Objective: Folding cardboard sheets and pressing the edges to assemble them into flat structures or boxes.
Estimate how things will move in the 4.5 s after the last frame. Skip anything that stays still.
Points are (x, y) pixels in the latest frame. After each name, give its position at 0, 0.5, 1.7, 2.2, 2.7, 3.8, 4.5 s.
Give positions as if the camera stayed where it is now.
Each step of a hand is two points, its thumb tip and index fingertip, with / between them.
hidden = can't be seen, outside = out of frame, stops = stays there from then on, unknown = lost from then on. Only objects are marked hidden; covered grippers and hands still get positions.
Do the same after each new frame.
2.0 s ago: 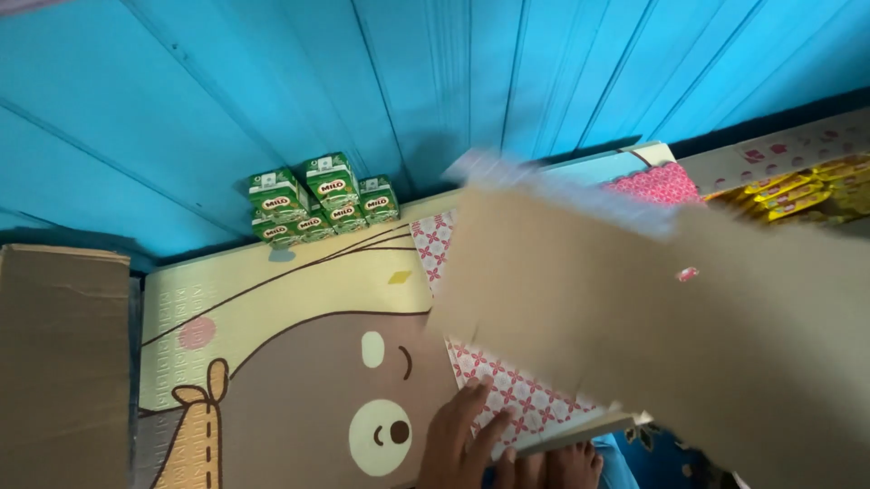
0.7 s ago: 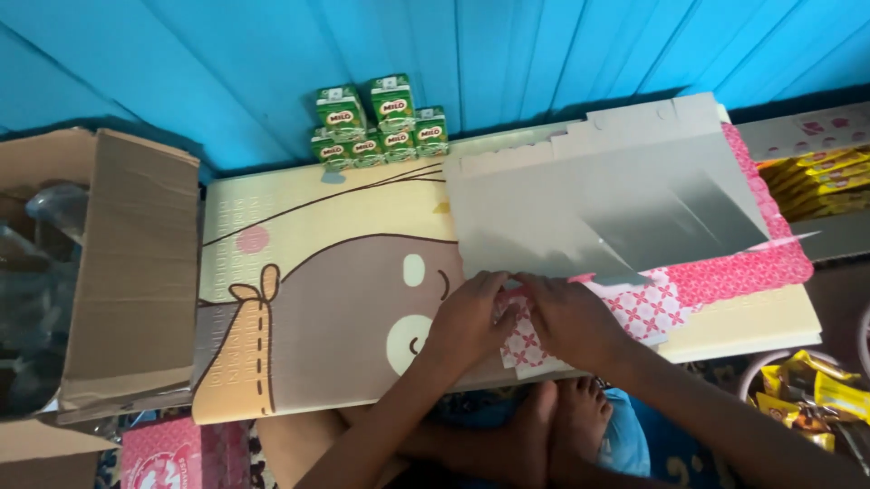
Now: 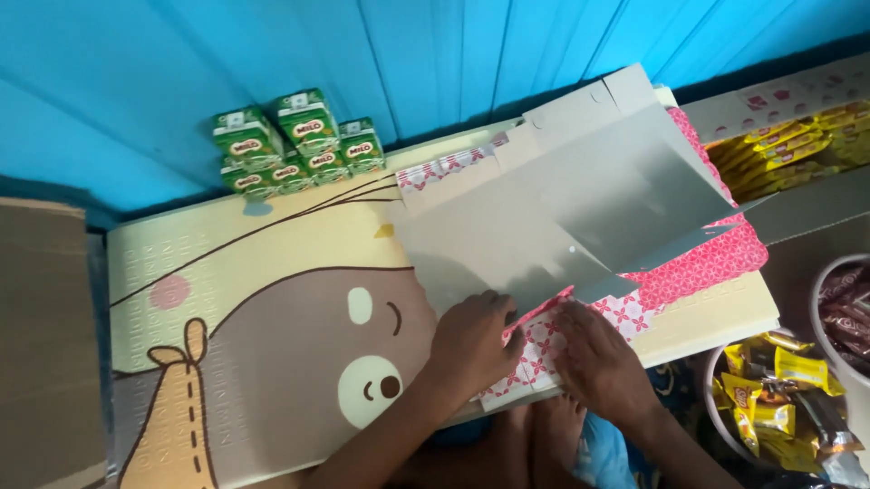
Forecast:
flat cardboard box blank, grey inside and pink outside: (560, 211) (559, 204) (549, 202) (548, 201) (541, 203) (528, 215) (529, 228)
left hand: (516, 331)/(506, 318) (527, 302)/(525, 300) (503, 311)/(503, 308) (500, 310)/(503, 307) (499, 309)/(503, 308) (469, 323)/(470, 313) (461, 393)/(455, 380)
right hand: (559, 358)/(558, 321) (550, 356)/(550, 324) (519, 360)/(519, 333) (509, 363)/(506, 342) (498, 367)/(491, 344) (519, 365)/(499, 355) (484, 366)/(455, 345)

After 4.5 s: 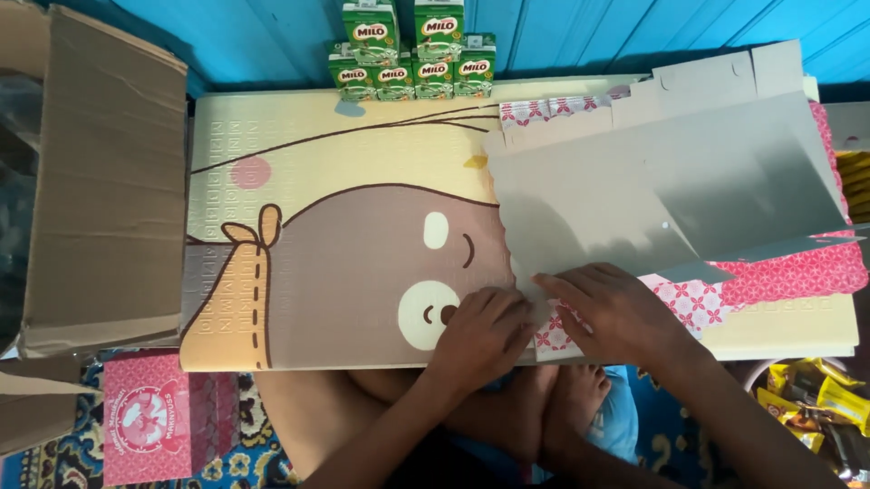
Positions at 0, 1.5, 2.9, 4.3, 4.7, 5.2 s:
left hand: (536, 326)/(529, 313) (528, 327)/(521, 281) (531, 292)/(520, 283) (534, 279)/(520, 281) stops
right hand: (562, 307)/(538, 280) (541, 310)/(546, 304) (540, 296)/(540, 284) (536, 297)/(540, 270) stops

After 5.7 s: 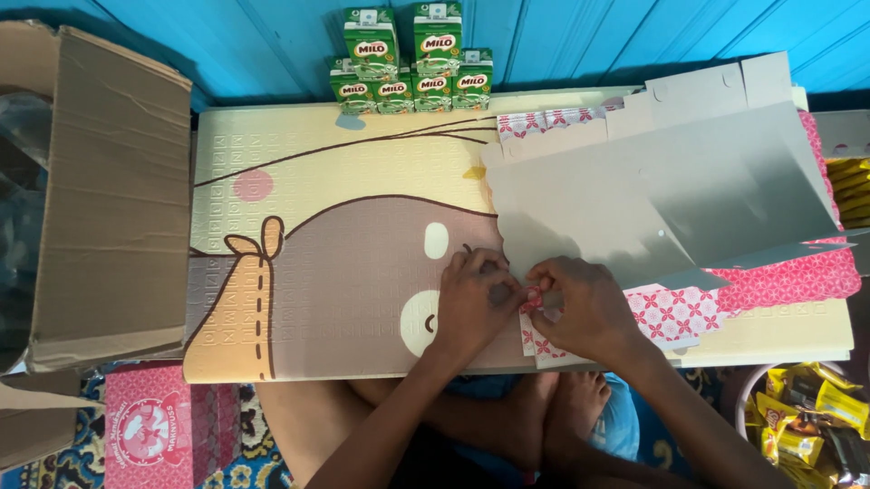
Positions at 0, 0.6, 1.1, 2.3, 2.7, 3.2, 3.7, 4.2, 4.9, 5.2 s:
flat cardboard box blank, grey inside and pink outside: (652, 186) (650, 187) (652, 187) (655, 185) (655, 186) (653, 186) (653, 187) (651, 195) (672, 193) (668, 193)
left hand: (533, 291)/(516, 294) (531, 291)/(514, 294) (532, 291)/(514, 294) (533, 290)/(515, 294) (531, 291)/(515, 294) (531, 290)/(514, 292) (535, 336)/(535, 312) (533, 310)/(529, 305) (542, 307)/(541, 283) (542, 323)/(555, 304)
right hand: (534, 314)/(534, 280) (536, 312)/(534, 278) (538, 312)/(534, 280) (537, 311)/(537, 281) (541, 308)/(534, 282) (538, 308)/(535, 281) (573, 320)/(563, 294) (573, 302)/(563, 293) (586, 312)/(584, 289) (689, 324)/(674, 297)

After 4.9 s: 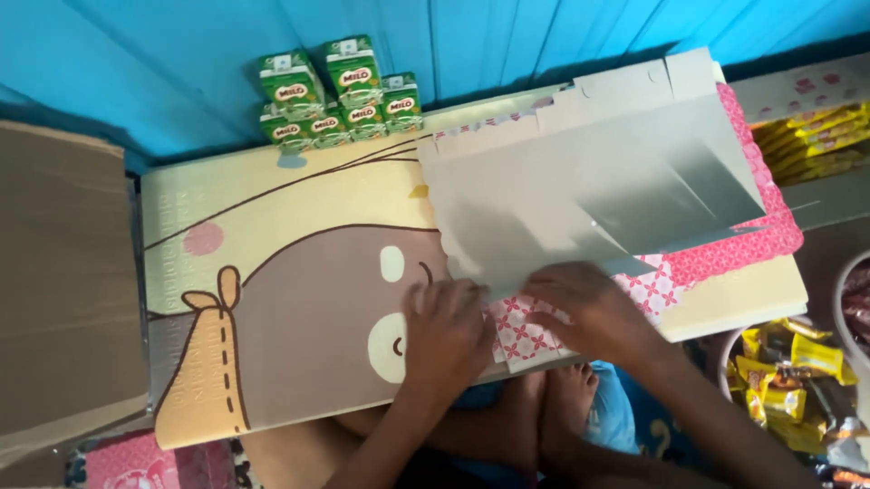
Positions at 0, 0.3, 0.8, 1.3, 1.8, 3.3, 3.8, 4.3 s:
flat cardboard box blank, grey inside and pink outside: (585, 183) (584, 183) (592, 180) (579, 185) (571, 182) (438, 221) (433, 224) (442, 216)
left hand: (490, 315)/(484, 291) (492, 330)/(500, 309) (488, 323)/(500, 308) (461, 294)/(427, 246) (458, 337)/(402, 290) (300, 278)/(268, 245) (294, 274)/(266, 250) (291, 246)/(289, 246)
right hand: (531, 311)/(524, 289) (632, 302)/(612, 280) (628, 283)/(609, 265) (581, 279)/(566, 253) (429, 227)/(420, 174) (340, 274)/(289, 219) (314, 265)/(282, 221) (298, 266)/(285, 222)

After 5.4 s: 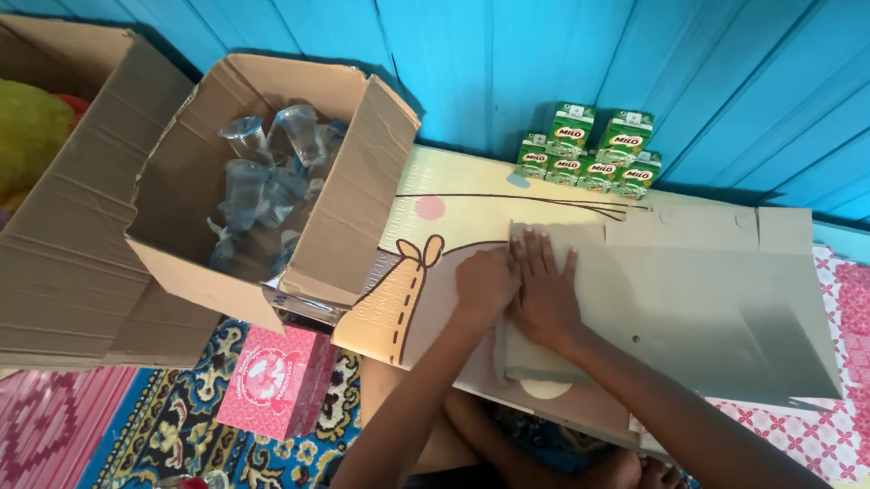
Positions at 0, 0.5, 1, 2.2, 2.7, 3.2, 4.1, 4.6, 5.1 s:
left hand: (511, 264)/(503, 269) (506, 273)/(495, 277) (509, 271)/(502, 276) (500, 299)/(494, 306) (500, 293)/(494, 299) (501, 305)/(491, 303) (498, 317)/(491, 316) (499, 316)/(491, 312) (497, 327)/(493, 334)
right hand: (512, 287)/(513, 241) (514, 290)/(513, 244) (509, 293)/(512, 246) (516, 297)/(512, 255) (514, 304)/(510, 260) (514, 295)/(512, 255) (517, 308)/(512, 266) (516, 320)/(509, 274) (517, 334)/(515, 282)

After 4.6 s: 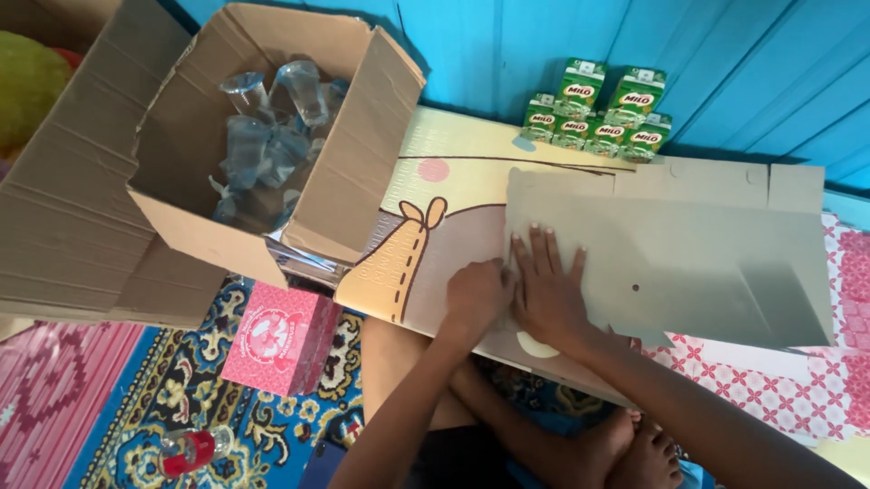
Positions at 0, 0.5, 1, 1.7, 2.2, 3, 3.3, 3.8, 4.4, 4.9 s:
left hand: (502, 278)/(495, 276) (501, 289)/(496, 297) (506, 291)/(501, 299) (501, 301)/(494, 306) (495, 308)/(490, 307) (509, 311)/(502, 306) (516, 302)/(510, 298) (522, 266)/(508, 241) (556, 266)/(530, 219) (539, 228)/(518, 199)
right hand: (520, 284)/(514, 238) (521, 299)/(520, 247) (523, 298)/(518, 247) (523, 308)/(516, 260) (522, 311)/(514, 262) (522, 321)/(513, 265) (523, 314)/(515, 265) (524, 271)/(526, 227) (520, 284)/(523, 229) (528, 225)/(532, 180)

